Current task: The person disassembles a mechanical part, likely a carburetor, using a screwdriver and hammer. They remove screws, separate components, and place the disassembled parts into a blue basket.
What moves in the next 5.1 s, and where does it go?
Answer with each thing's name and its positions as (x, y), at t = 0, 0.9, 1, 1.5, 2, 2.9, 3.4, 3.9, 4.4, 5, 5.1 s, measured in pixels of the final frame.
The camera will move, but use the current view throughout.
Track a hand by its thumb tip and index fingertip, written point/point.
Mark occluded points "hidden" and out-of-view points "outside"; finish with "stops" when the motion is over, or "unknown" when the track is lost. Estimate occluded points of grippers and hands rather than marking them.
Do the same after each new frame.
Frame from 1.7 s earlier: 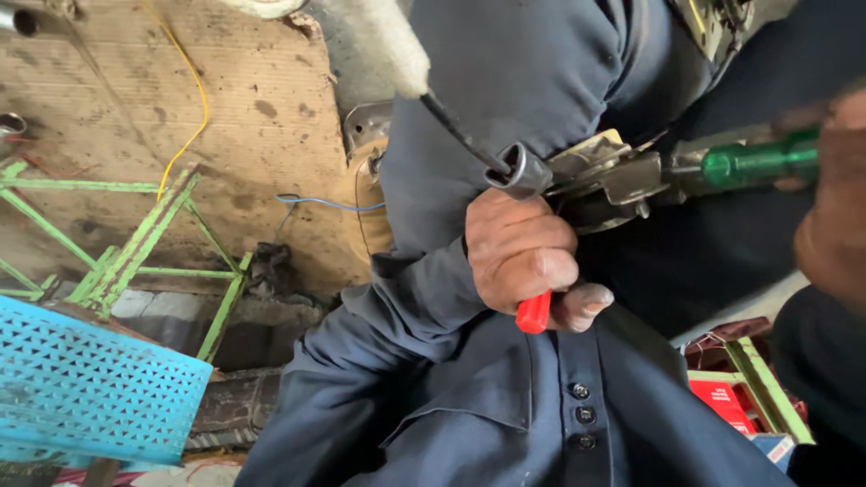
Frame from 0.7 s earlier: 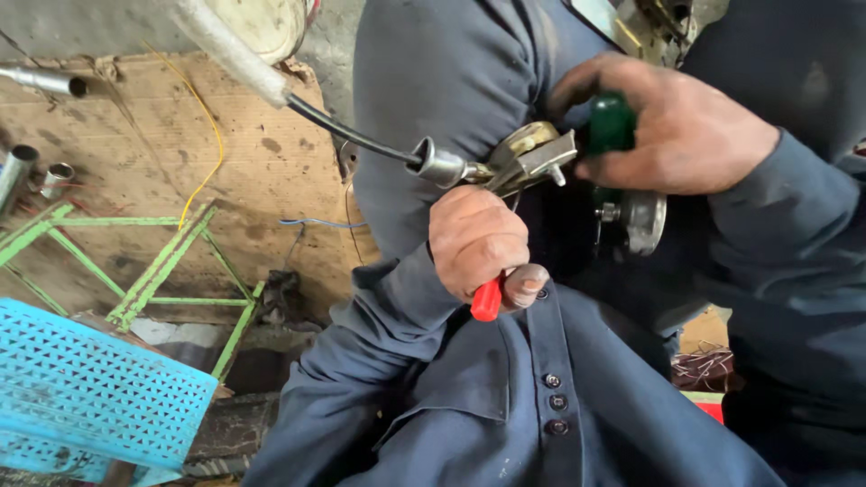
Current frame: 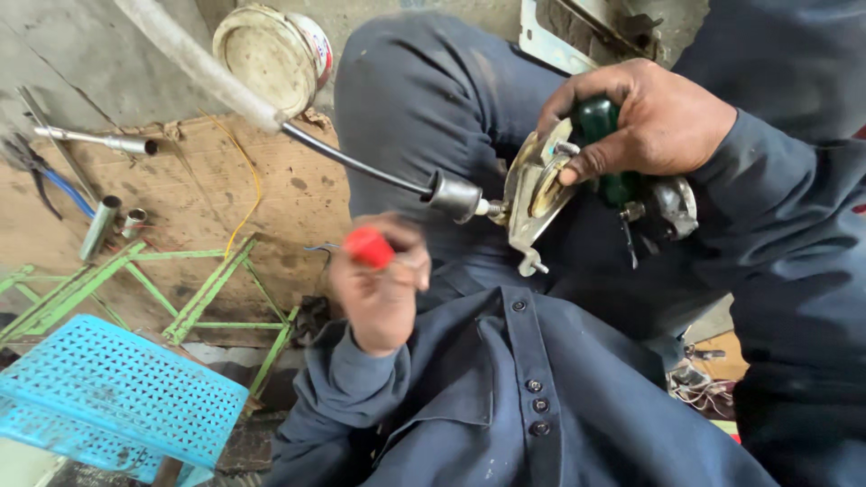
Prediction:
triangular metal cable drum housing: (539, 189) (548, 151) (550, 152) (538, 181) (529, 190) (520, 191) (513, 181) (490, 168) (499, 166) stops
green-handled screwdriver: (612, 169) (585, 168) (588, 169) (575, 135) (555, 144) (569, 199) (570, 186) (654, 156) (627, 225) (583, 234) (570, 237)
small red-handled screwdriver: (371, 249) (494, 153) (495, 154) (498, 145) (498, 145) hidden hidden hidden hidden (432, 140) (431, 140)
left hand: (422, 258)/(416, 225) (514, 186)/(514, 138) (523, 194)/(517, 140) (521, 189)/(508, 126) (527, 203)/(518, 145) (521, 201)/(516, 146) (511, 197)/(494, 132) (475, 183)/(447, 120) (484, 181)/(455, 126) stops
right hand: (563, 177)/(543, 136) (546, 164)/(549, 129) (545, 164)/(548, 129) (561, 167)/(525, 96) (561, 169)/(515, 111) (534, 173)/(536, 139) (585, 135)/(562, 106) (743, 92)/(727, 84) (688, 265)/(764, 270) (612, 272)/(680, 298) (594, 277)/(668, 313)

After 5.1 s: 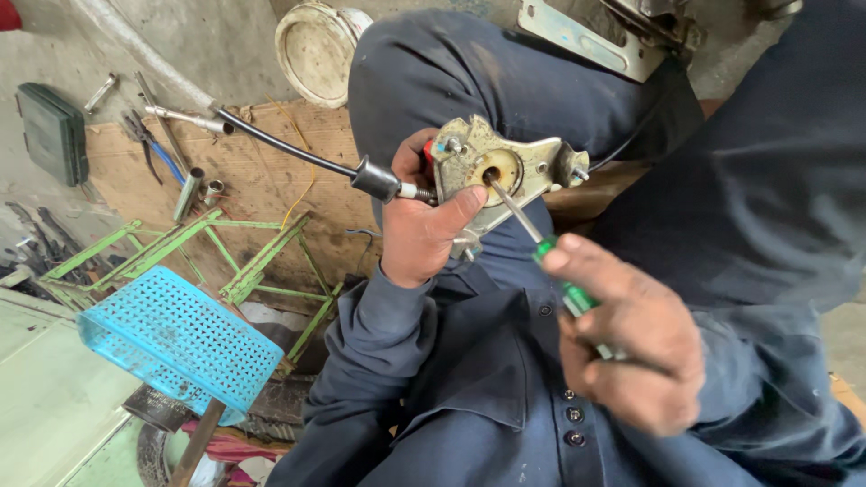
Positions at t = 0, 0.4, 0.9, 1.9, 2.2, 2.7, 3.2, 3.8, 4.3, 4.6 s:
triangular metal cable drum housing: (495, 176) (496, 177) (496, 186) (338, 203) (373, 200) (341, 156) (319, 16) (329, 7) (338, 8) (342, 5)
window regulator rail with bracket: (605, 30) (605, 30) (605, 30) (549, 11) outside outside outside outside stops
green-handled screwdriver: (552, 257) (564, 248) (568, 52) outside stops
left hand: (479, 191)/(453, 139) (478, 190)/(453, 138) (477, 196)/(460, 146) (304, 221)/(286, 128) (340, 213)/(330, 138) (309, 167)/(309, 108) (290, 35)/outside (298, 33)/outside (314, 26)/outside (298, 26)/outside
right hand: (558, 303)/(620, 351) (618, 290)/(660, 305) (582, 101)/(586, 55) (556, 55)/outside (580, 59)/outside outside outside outside outside outside

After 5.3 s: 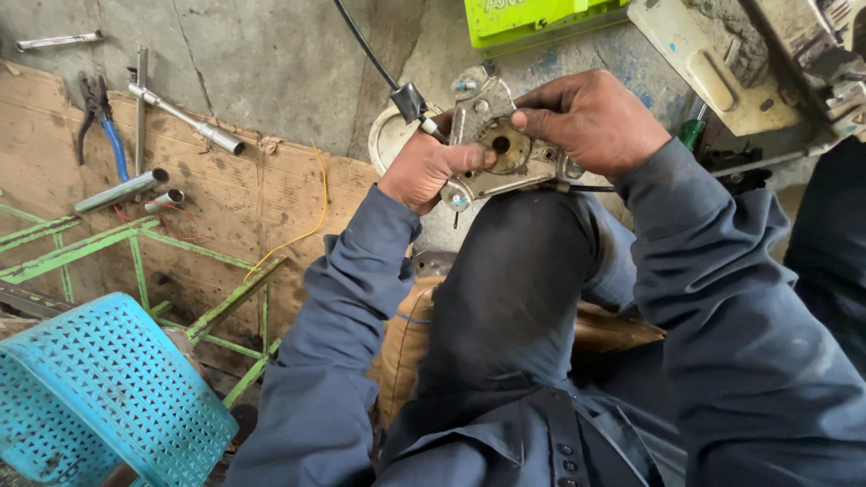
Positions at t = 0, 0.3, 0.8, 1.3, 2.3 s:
triangular metal cable drum housing: (501, 145) (501, 144) (510, 144) (481, 133) (799, 211)
window regulator rail with bracket: (758, 57) (758, 57) (758, 57) (758, 57) outside
left hand: (489, 158)/(497, 121) (492, 150)/(501, 122) (498, 151)/(497, 115) (483, 147)/(487, 120) (816, 243)/(804, 177)
right hand: (520, 120)/(522, 107) (519, 129)/(525, 106) (586, 93)/(579, 63) (756, 171)/(766, 156) outside

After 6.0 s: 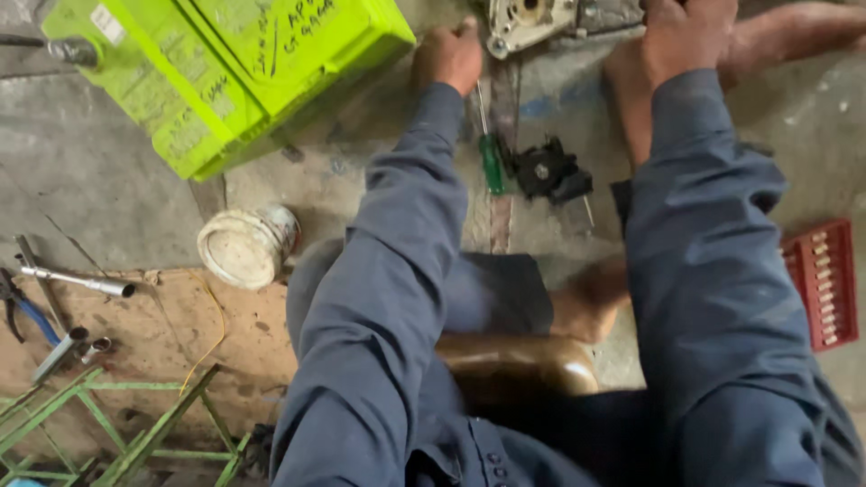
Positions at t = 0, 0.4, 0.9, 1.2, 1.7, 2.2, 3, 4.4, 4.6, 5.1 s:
small red-handled screwdriver: hidden hidden hidden hidden hidden (464, 136) (504, 149) (348, 380) (347, 377) (366, 361)
black and silver window motor: (552, 176) (539, 141) (570, 148) (512, 195) (462, 192) (337, 161) (388, 175) (340, 361) (353, 350) (349, 353)
left hand: (475, 13)/(466, 31) (447, 76)/(439, 77) (482, 60)/(478, 44) (456, 142)/(523, 139) (374, 134)/(478, 120) (238, 137)/(339, 91) (300, 136)/(411, 97) (319, 324)/(365, 331) (332, 312)/(369, 331) (333, 319)/(368, 330)
right hand: outside (530, 179)/(581, 116) (603, 162)/(567, 162) (557, 202)/(529, 194) (510, 245)/(488, 227) (488, 165)/(487, 177) (502, 154)/(509, 116) (391, 388)/(359, 378) (393, 385)/(359, 372) (406, 371)/(381, 349)

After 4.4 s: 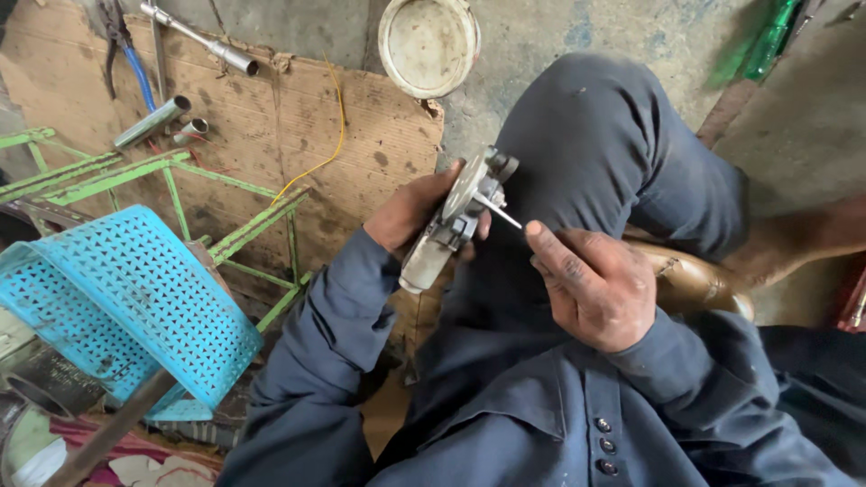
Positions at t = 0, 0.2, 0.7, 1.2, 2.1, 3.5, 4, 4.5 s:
green-handled screwdriver: (774, 34) (774, 34) (774, 34) (774, 34) (725, 19) (768, 268) (773, 278) (760, 263)
small red-handled screwdriver: (521, 226) (522, 221) (531, 218) (556, 224) hidden (701, 159) stops
black and silver window motor: (457, 216) (469, 213) (469, 213) (470, 204) (561, 191) (720, 117) (700, 135) (695, 125)
left hand: (453, 164)/(492, 197) (464, 161)/(488, 202) (472, 166)/(491, 200) (468, 161)/(485, 180) (578, 271)/(603, 233) (747, 185)/(739, 118) (704, 184)/(695, 130) (705, 183)/(696, 121)
right hand: (536, 262)/(530, 229) (540, 259)/(533, 222) (553, 252)/(545, 213) (573, 235)/(544, 215) (689, 64)/(740, 43) (757, 314)/(826, 254) (765, 303)/(832, 257) (746, 288)/(807, 239)

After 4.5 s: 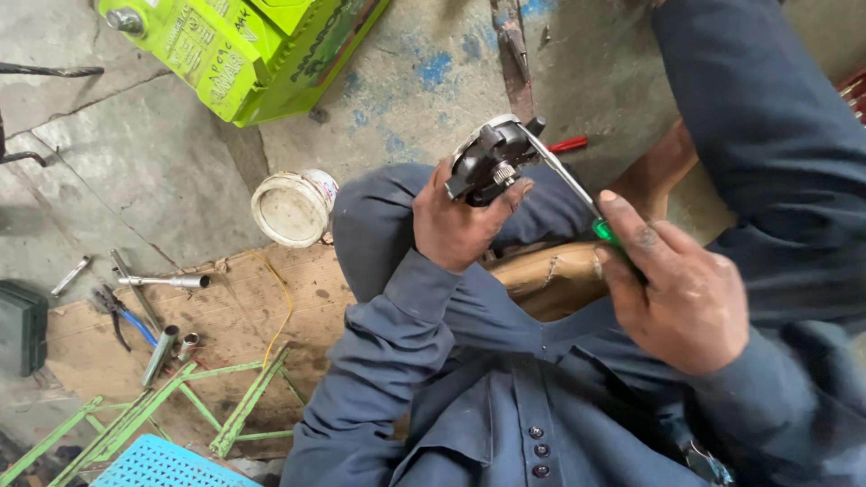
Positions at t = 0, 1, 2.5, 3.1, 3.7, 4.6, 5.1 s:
green-handled screwdriver: (602, 227) (607, 190) (597, 184) (608, 179) (599, 194) (616, 183) (626, 164)
left hand: (528, 190)/(488, 156) (510, 190)/(494, 165) (514, 192)/(490, 165) (509, 185)/(495, 165) (508, 188)/(492, 166) (517, 189)/(498, 166) (518, 189)/(493, 165)
right hand: (602, 255)/(606, 196) (599, 209)/(597, 176) (593, 244)/(589, 187) (593, 234)/(592, 171) (585, 227)/(583, 194) (598, 233)/(606, 184) (605, 221)/(615, 167)

